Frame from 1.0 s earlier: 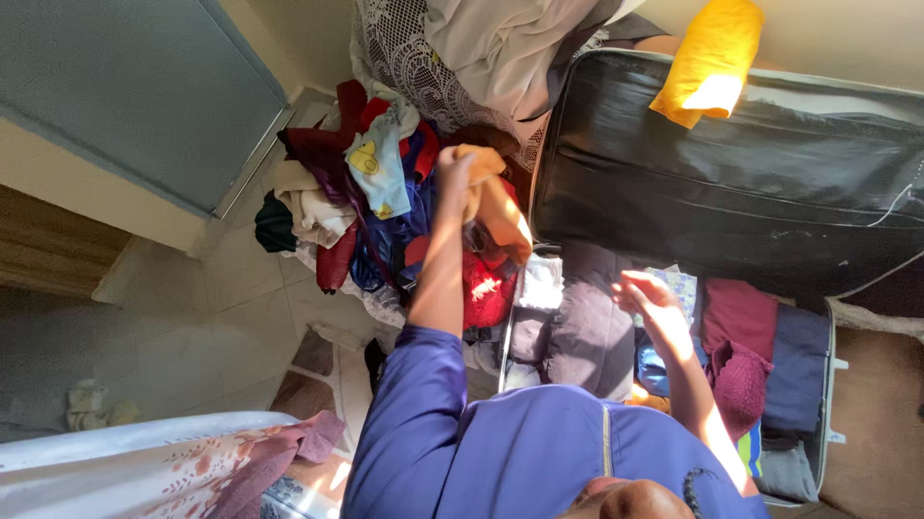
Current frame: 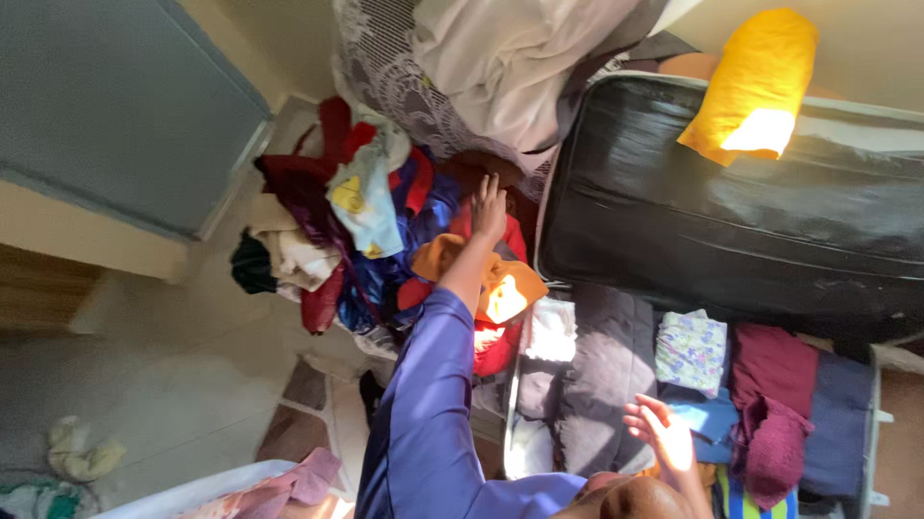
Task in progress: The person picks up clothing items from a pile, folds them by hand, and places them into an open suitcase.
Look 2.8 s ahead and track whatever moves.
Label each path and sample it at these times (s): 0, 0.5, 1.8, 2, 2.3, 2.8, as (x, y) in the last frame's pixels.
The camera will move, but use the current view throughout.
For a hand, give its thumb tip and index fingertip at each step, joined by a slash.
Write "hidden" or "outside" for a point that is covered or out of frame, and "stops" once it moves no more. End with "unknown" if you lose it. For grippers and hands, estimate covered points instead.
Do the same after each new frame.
orange-brown garment with round white patch: (482, 170) (481, 171) (562, 191) (677, 320) (727, 472) (792, 474)
left hand: (501, 201)/(505, 190) (502, 190)/(500, 189) (562, 103)/(568, 90) (694, 229)/(705, 206) (769, 372)/(777, 348) (682, 421)/(688, 392)
right hand: (642, 404)/(634, 392) (634, 407)/(628, 397) (662, 372)/(659, 353) (686, 368)/(728, 334) (794, 416)/(836, 389) (911, 458)/(915, 442)

